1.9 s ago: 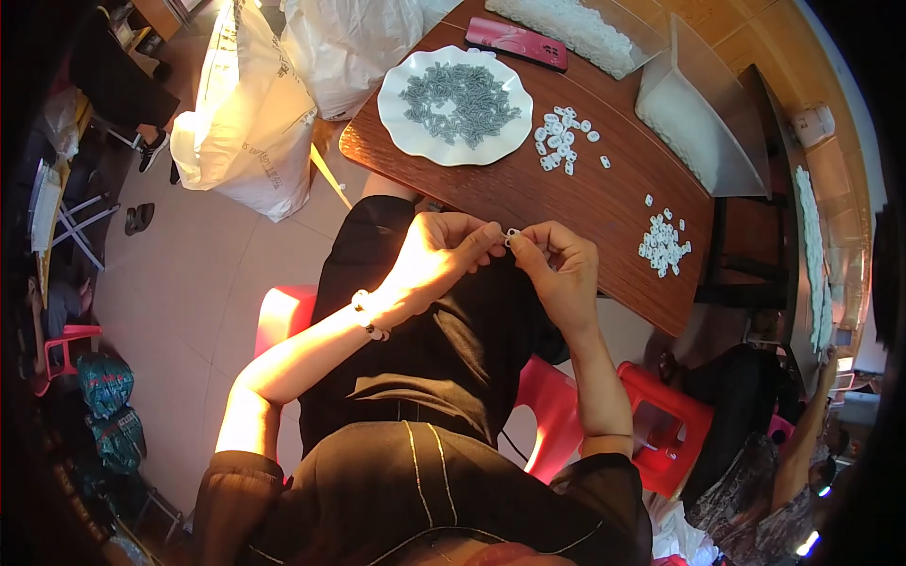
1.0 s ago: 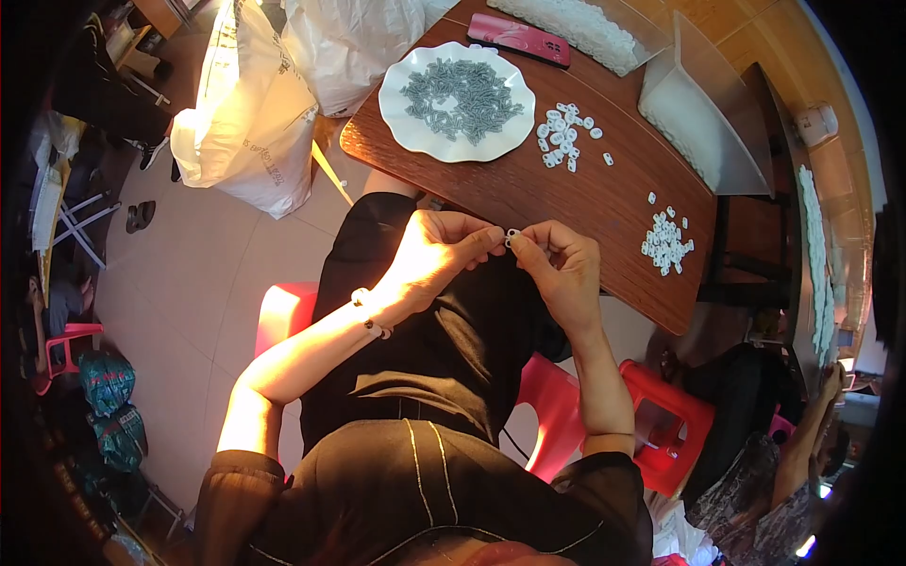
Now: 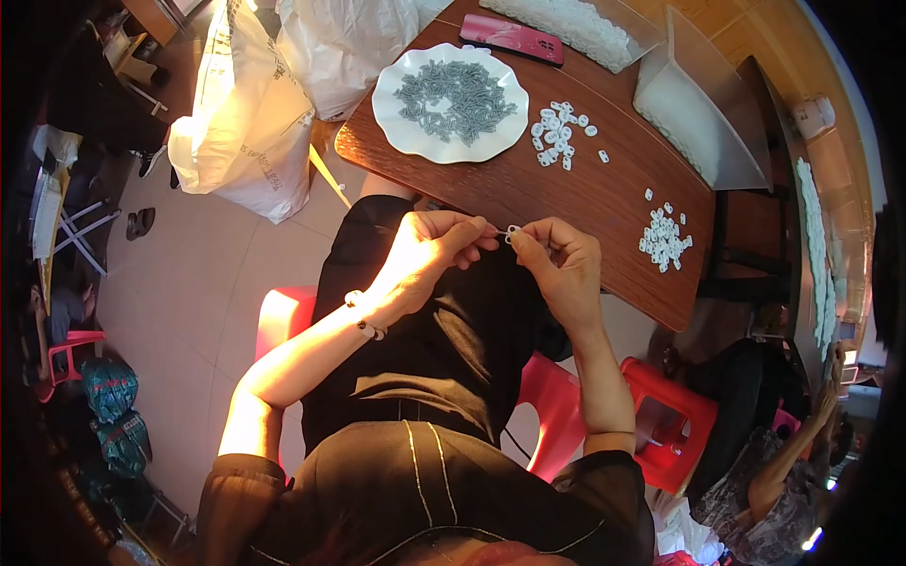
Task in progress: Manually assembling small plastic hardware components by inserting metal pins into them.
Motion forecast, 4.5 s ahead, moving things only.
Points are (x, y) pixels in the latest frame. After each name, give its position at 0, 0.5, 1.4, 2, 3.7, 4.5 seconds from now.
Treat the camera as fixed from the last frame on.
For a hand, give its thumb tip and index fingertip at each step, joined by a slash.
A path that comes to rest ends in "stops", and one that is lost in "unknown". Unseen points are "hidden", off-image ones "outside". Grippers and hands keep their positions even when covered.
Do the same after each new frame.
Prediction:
small white plastic frame piece: (512, 232) (512, 233) (627, 209) (634, 209) (619, 208) (583, 214)
thin metal pin: (501, 232) (505, 234) (617, 202) (625, 200) (610, 201) (573, 209)
left hand: (477, 218)/(491, 234) (496, 227)/(498, 238) (554, 174)/(554, 159) (592, 130)/(589, 113) (546, 206)/(561, 198) (519, 170)/(534, 196)
right hand: (517, 236)/(517, 241) (517, 238)/(517, 242) (633, 215)/(623, 220) (641, 216)/(633, 219) (628, 211)/(620, 220) (590, 218)/(583, 222)

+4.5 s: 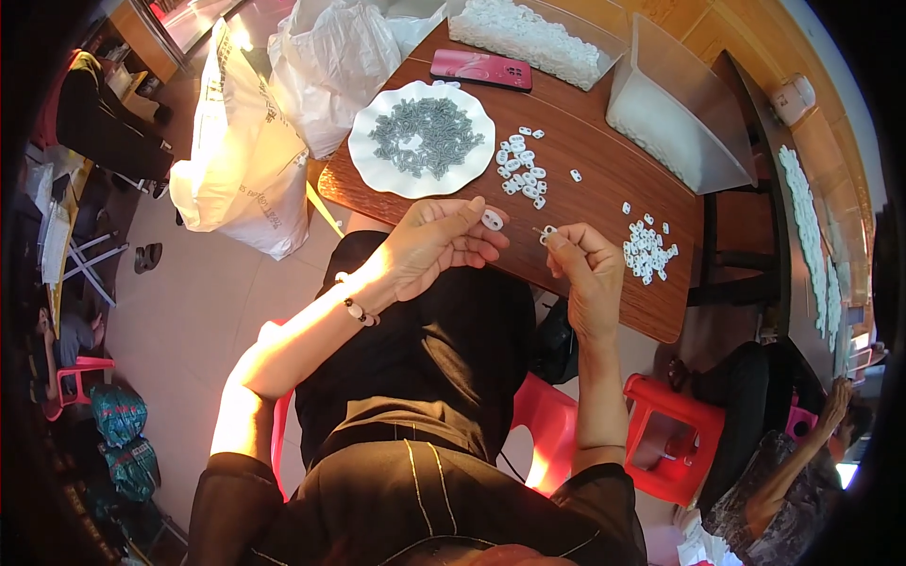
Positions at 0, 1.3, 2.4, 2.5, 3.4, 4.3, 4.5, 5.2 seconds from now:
small white plastic frame piece: (548, 235) (506, 254) (506, 254) (505, 254) (493, 262) (491, 268) stops
thin metal pin: (538, 231) (495, 253) (495, 253) (494, 253) hidden hidden hidden hidden
white oval two-hole plastic piece: (491, 219) (483, 247) (483, 248) (483, 248) (485, 256) (483, 265) stops
left hand: (479, 198)/(500, 222) (471, 240)/(485, 234) unknown
right hand: (556, 238)/(549, 242) (510, 257)/(512, 265) (508, 257)/(513, 264) (508, 259)/(512, 266) (493, 270)/(496, 265) (486, 281)/(471, 237) (488, 281)/(471, 239) (482, 282)/(469, 246)

